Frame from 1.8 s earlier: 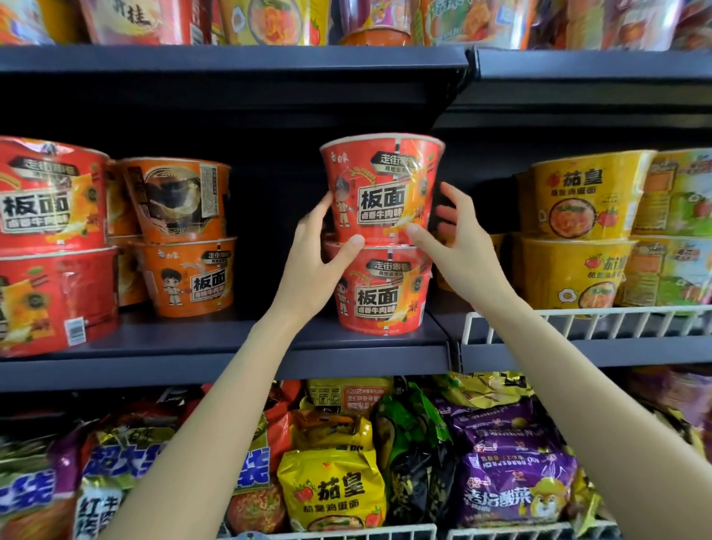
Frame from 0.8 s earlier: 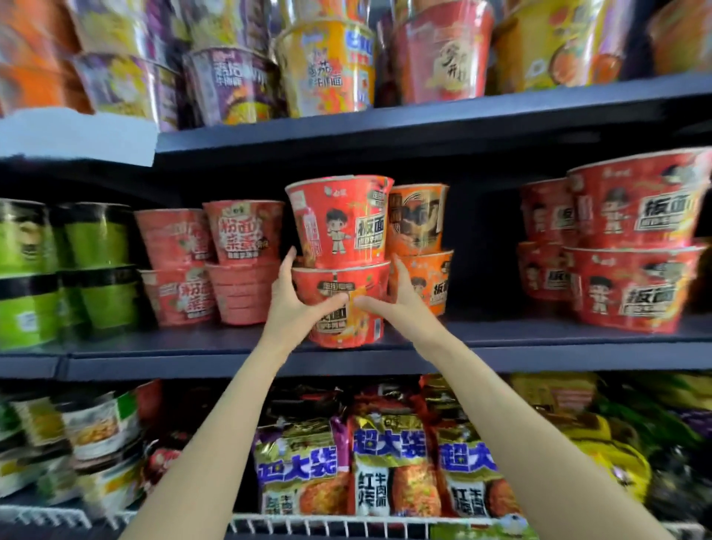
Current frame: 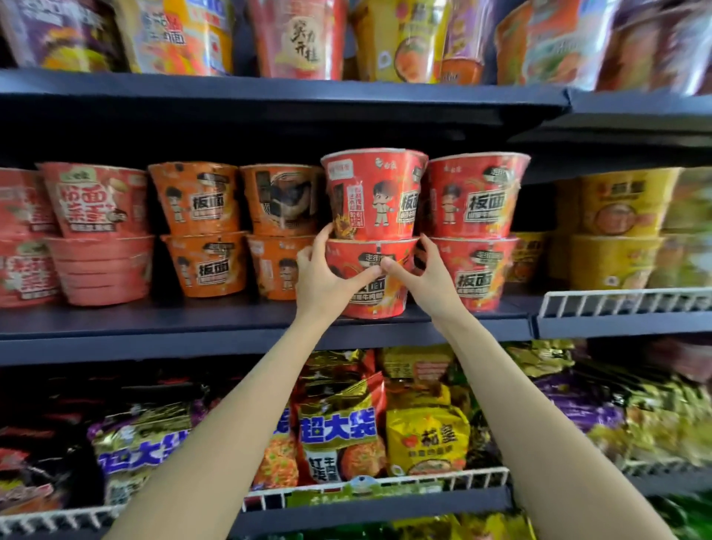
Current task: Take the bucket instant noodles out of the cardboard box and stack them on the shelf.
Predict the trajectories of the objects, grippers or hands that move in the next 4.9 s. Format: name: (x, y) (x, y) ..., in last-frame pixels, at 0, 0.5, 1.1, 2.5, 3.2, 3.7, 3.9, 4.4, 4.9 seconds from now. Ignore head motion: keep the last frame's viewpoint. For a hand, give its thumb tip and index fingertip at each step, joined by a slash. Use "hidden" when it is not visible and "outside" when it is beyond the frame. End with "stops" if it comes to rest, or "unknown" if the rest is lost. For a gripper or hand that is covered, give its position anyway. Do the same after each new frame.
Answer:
orange noodle bucket: (283, 199) (283, 199) (283, 199) (283, 199) (283, 199) (264, 198) (270, 199) (266, 197) (263, 196)
left hand: (383, 264)/(333, 222) (387, 268)/(339, 225) (351, 203)/(338, 189) (346, 257)/(336, 215) (226, 261)/(235, 230) (250, 253)/(248, 216) (267, 261)/(254, 233) (257, 261)/(244, 234) (224, 199)/(238, 194)
right hand: (383, 256)/(421, 229) (389, 259)/(424, 231) (385, 224)/(401, 188) (380, 244)/(401, 191) (274, 245)/(286, 224) (282, 239)/(286, 225) (282, 267)/(301, 227) (287, 280)/(313, 233) (260, 218)/(273, 176)

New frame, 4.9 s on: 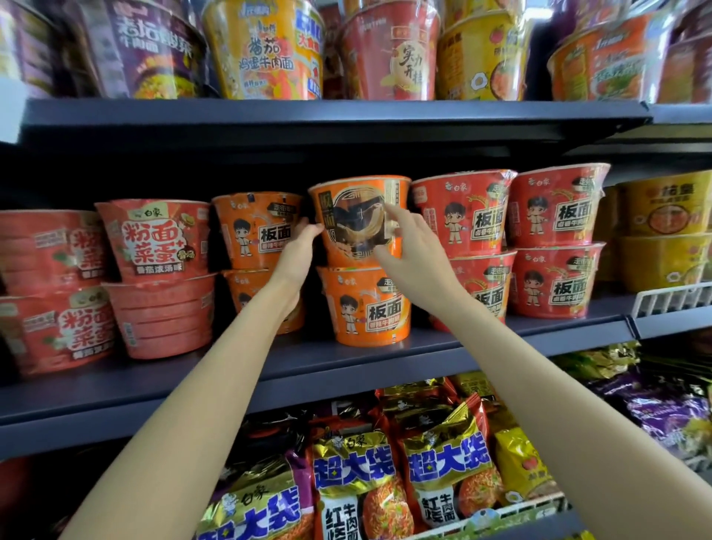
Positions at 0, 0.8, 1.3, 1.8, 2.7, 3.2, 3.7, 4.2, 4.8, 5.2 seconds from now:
orange noodle bucket: (258, 229) (258, 229) (258, 229) (258, 229) (258, 229) (258, 229) (258, 229) (260, 228) (239, 231) (244, 230)
left hand: (322, 225)/(323, 221) (325, 233)/(308, 213) (330, 237)/(303, 219) (360, 246)/(317, 222) (355, 255)/(324, 223) (357, 261)/(321, 225) (287, 264)/(284, 237) (231, 291)/(233, 267) (214, 282)/(215, 276) (237, 294)/(217, 265)
right hand: (377, 242)/(384, 198) (386, 232)/(409, 209) (367, 235)/(401, 207) (387, 235)/(409, 200) (393, 258)/(403, 208) (392, 262)/(405, 210) (387, 264)/(375, 226) (266, 295)/(290, 248) (250, 305)/(276, 253) (259, 325)/(289, 276)

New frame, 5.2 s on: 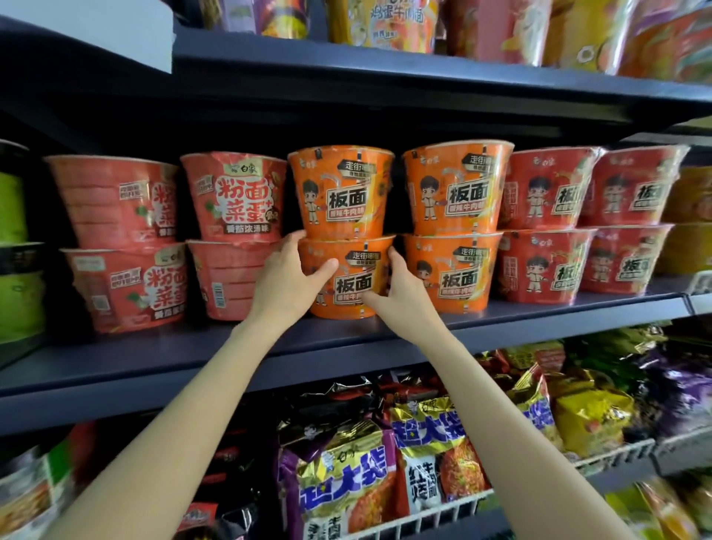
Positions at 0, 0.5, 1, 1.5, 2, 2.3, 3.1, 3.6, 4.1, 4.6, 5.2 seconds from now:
pink noodle bucket: (234, 196) (234, 196) (234, 196) (234, 196) (236, 197) (238, 196) (211, 192) (225, 191) (210, 191) (222, 191) (216, 192)
pink noodle bucket: (228, 279) (228, 279) (228, 279) (228, 279) (244, 281) (247, 283) (223, 294) (238, 293) (226, 297) (236, 292) (231, 293)
left hand: (336, 256)/(307, 227) (326, 244)/(301, 216) (340, 226)/(307, 186) (338, 233)/(306, 191) (210, 265)/(208, 238) (216, 254)/(210, 240) (169, 269)/(161, 240) (130, 250)/(136, 231) (179, 282)/(151, 240) (234, 285)/(161, 233) (172, 232)/(134, 205)
right hand: (360, 288)/(383, 241) (388, 259)/(397, 227) (377, 217)/(393, 174) (369, 226)/(387, 178) (246, 285)/(259, 228) (243, 277)/(252, 232) (260, 299)/(276, 247) (243, 283)/(292, 232) (229, 268)/(291, 231) (251, 273)/(288, 252) (272, 228)/(280, 204)

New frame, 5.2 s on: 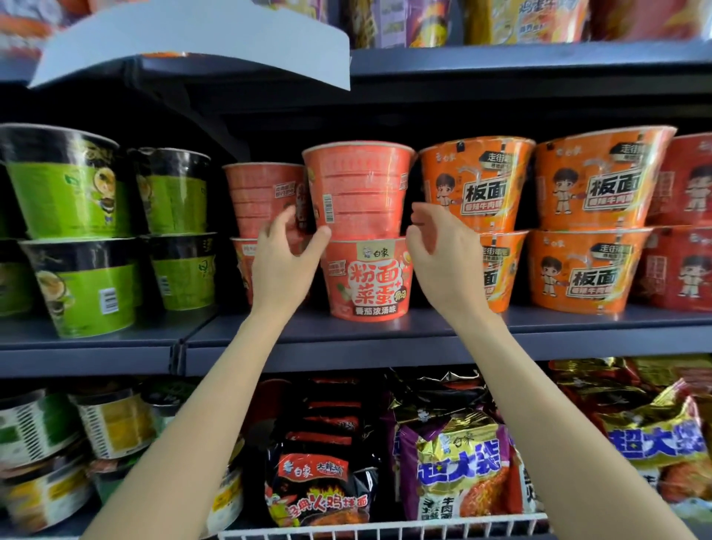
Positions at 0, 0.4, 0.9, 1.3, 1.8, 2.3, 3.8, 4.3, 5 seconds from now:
pink noodle bucket: (266, 198) (266, 198) (266, 198) (266, 198) (266, 198) (266, 198) (257, 194) (254, 195) (250, 195)
pink noodle bucket: (248, 269) (248, 269) (248, 269) (248, 269) (248, 269) (248, 269) (241, 284) (239, 284) (248, 284)
left hand: (329, 225)/(296, 203) (350, 197)/(319, 172) (336, 209)/(323, 194) (341, 223)/(323, 196) (355, 236)/(325, 197) (238, 249)/(237, 233) (228, 263)/(206, 225) (199, 221)/(192, 192) (227, 253)/(212, 224)
right hand: (413, 222)/(418, 200) (368, 238)/(387, 185) (385, 233)/(401, 189) (377, 236)/(400, 190) (384, 244)/(406, 198) (354, 278)/(343, 256) (249, 293)/(276, 244) (270, 232)/(294, 191) (282, 257)/(290, 225)

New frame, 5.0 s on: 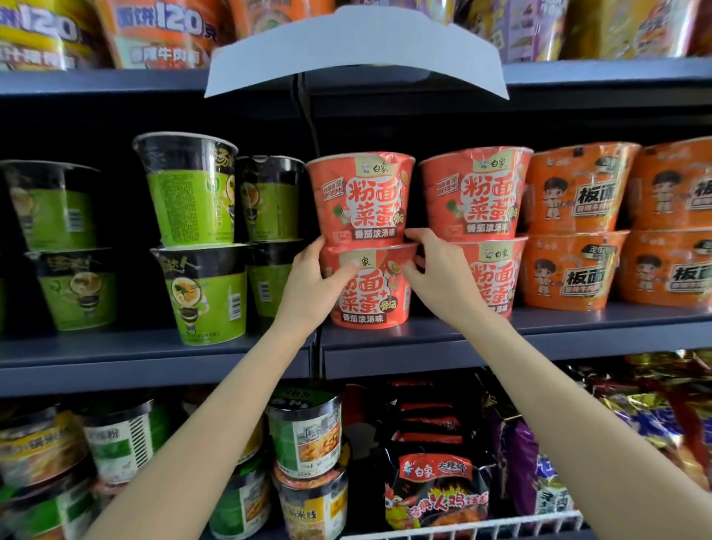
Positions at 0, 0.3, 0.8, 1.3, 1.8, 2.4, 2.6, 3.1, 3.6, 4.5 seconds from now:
stack of two green and black noodle cups: (196, 243) (196, 243) (196, 243) (196, 243) (196, 243) (184, 241) (134, 244) (102, 245) stops
green and black noodle cup: (270, 197) (270, 197) (270, 197) (270, 197) (270, 197) (270, 197) (270, 197) (270, 197) (266, 195) (255, 191)
left hand: (357, 255)/(327, 227) (363, 266)/(328, 227) (362, 251)/(330, 207) (358, 257)/(321, 213) (160, 288)/(108, 232) (181, 285)/(149, 227) (133, 287)/(109, 232) (112, 284)/(52, 233) (250, 265)/(227, 216) (225, 234)/(227, 215)
right hand: (406, 258)/(408, 226) (398, 260)/(398, 230) (389, 246)/(406, 201) (394, 251)/(408, 210) (234, 297)/(249, 230) (169, 300)/(223, 229) (129, 305)/(180, 234) (194, 272)/(212, 229) (265, 278)/(288, 219) (247, 262)/(282, 210)

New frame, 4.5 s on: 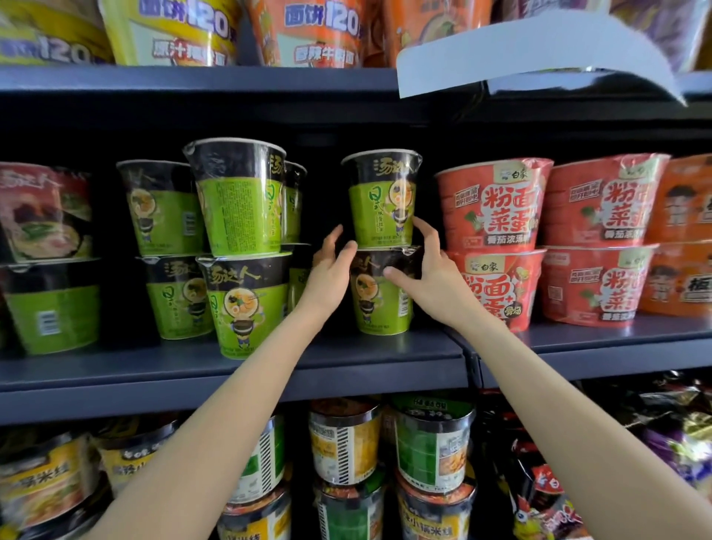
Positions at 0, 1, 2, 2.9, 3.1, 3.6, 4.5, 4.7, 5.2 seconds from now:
stack of two green and black noodle cups: (241, 251) (241, 251) (241, 251) (241, 251) (243, 251) (283, 250) (300, 250) stops
green and black noodle cup: (383, 291) (389, 294) (395, 294) stops
stack of two green and black noodle cups: (295, 236) (295, 236) (295, 236) (295, 236) (295, 236) (295, 236) (276, 247) (276, 247) (253, 247)
left hand: (353, 241)/(345, 221) (408, 290)/(343, 232) (406, 291)/(353, 235) (171, 252)/(139, 213) (219, 282)/(200, 244) (277, 291)/(256, 241) (292, 290)/(258, 217) (294, 287)/(253, 214) (275, 294)/(227, 215)
right hand: (382, 270)/(412, 216) (368, 225)/(428, 152) (387, 229)/(431, 174) (295, 270)/(295, 237) (236, 294)/(262, 228) (274, 299)/(304, 213) (280, 310)/(316, 222) stops

